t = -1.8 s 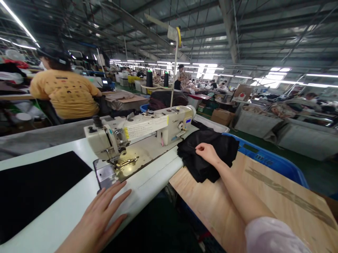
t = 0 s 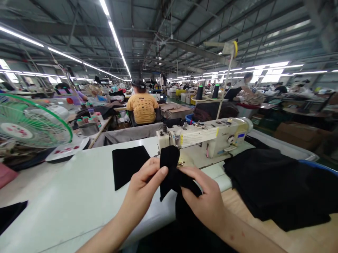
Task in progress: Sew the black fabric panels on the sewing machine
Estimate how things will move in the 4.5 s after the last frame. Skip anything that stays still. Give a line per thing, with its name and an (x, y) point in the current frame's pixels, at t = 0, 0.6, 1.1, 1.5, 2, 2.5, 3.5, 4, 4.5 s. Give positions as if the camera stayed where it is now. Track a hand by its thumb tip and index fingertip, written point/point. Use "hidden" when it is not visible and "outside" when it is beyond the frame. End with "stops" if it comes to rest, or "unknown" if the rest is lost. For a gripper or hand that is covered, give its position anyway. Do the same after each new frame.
black fabric panel: (177, 184) (171, 132) (169, 207) (171, 192) (169, 194) (170, 186) (170, 183) (174, 181) (152, 188)
right hand: (184, 183)/(178, 171) (218, 144)/(220, 133) (203, 217)/(196, 215) (187, 177)/(190, 177) (190, 176)/(188, 169) (199, 169)/(198, 165) (200, 167)/(201, 166) (201, 165)/(201, 165) (191, 187)/(193, 176)

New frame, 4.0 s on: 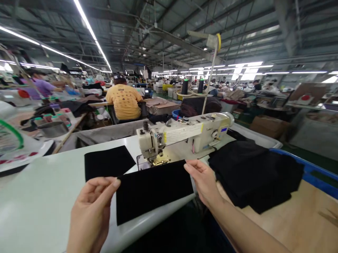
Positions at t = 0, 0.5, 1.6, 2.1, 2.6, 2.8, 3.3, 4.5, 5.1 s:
black fabric panel: (154, 188) (125, 203) (134, 206) (133, 196) (130, 174) (128, 166) (124, 160) (111, 160) (111, 160)
black fabric panel: hidden hidden hidden hidden hidden hidden hidden (215, 196) (182, 192)
left hand: (120, 181)/(106, 186) (92, 179)/(73, 183) (149, 165)/(149, 164) (157, 221)/(164, 216) (153, 192)/(156, 184) (151, 180)/(153, 176) (147, 171)/(146, 162) (196, 211)/(190, 170) (160, 185)/(165, 172)
right hand: (184, 166)/(185, 165) (173, 193)/(176, 179) (168, 211)/(162, 214) (169, 213)/(160, 212) (159, 184)/(154, 185) (156, 175)/(153, 176) (189, 167)/(184, 164) (205, 172)/(205, 174) (183, 179)/(184, 168)

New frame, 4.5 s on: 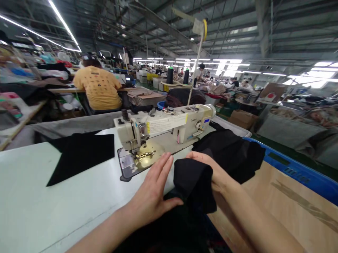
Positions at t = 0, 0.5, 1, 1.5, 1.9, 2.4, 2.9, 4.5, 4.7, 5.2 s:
black fabric panel: (195, 181) (162, 181) (109, 116) (124, 207) (124, 194) (123, 196) (126, 190) (121, 188) (94, 207) (114, 216)
left hand: (178, 197)/(172, 159) (138, 176)/(144, 162) unknown
right hand: (187, 160)/(187, 162) (163, 168)/(166, 158) (172, 132)/(179, 125) (155, 196)/(158, 197) (144, 171)/(149, 171) (151, 172)/(154, 169) (163, 161)/(164, 157) (162, 164)/(166, 158) (146, 205)/(148, 193) (153, 207)/(149, 214)

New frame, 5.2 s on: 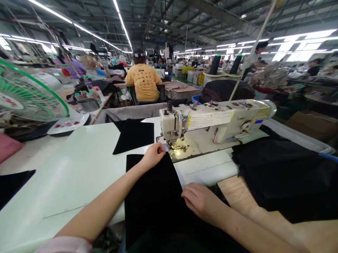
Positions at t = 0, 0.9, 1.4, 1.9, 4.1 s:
black fabric panel: (154, 191) (152, 172) (150, 151) (147, 139) (134, 132)
left hand: (163, 154)/(162, 153) (174, 185)/(178, 183) (171, 169)/(175, 167) (166, 152)/(170, 148) (157, 134)/(151, 127)
right hand: (186, 197)/(183, 202) (187, 193)/(178, 190) (178, 166)/(172, 165) (176, 157)/(171, 154) (283, 176)/(286, 179)

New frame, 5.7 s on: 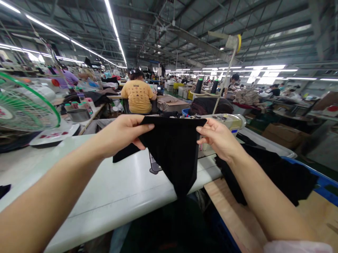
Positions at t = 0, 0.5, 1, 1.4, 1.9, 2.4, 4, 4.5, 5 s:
black fabric panel: (174, 148) (157, 168) (155, 186) (152, 175) (150, 181) (156, 177) (139, 181) (145, 186) (149, 181)
right hand: (194, 128)/(199, 128) (225, 153)/(218, 148) (182, 182)/(182, 183) (169, 162)/(170, 162) (180, 168)/(181, 165) (190, 164)/(190, 161) (168, 198)/(171, 192) (177, 192)/(172, 196) (176, 192)/(171, 194)

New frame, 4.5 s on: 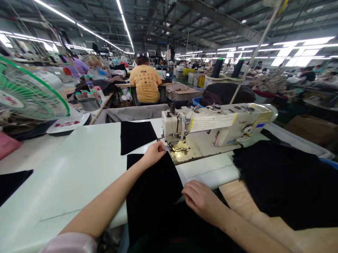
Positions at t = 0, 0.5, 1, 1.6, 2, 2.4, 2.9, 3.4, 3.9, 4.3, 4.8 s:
black fabric panel: (153, 186) (156, 181) (156, 185) (152, 154) (149, 143) (146, 140) (137, 141) (140, 138) (139, 142) stops
black fabric panel: hidden hidden hidden hidden hidden (273, 173) (275, 173) (274, 179) (271, 196) (229, 194) (238, 232)
left hand: (164, 153)/(163, 152) (168, 149)/(167, 147) (169, 156)/(170, 155) (172, 176)/(176, 171) (168, 158)/(171, 156) (166, 155)/(167, 146) (153, 149)/(156, 147) (158, 136)/(155, 131) (210, 216)/(213, 171) (212, 202)/(211, 163) (199, 198)/(205, 172)
right hand: (188, 193)/(182, 198) (187, 193)/(181, 195) (188, 195)/(181, 195) (180, 174)/(174, 171) (176, 156)/(172, 156) (222, 161)/(218, 156) (265, 179)/(270, 187) unknown

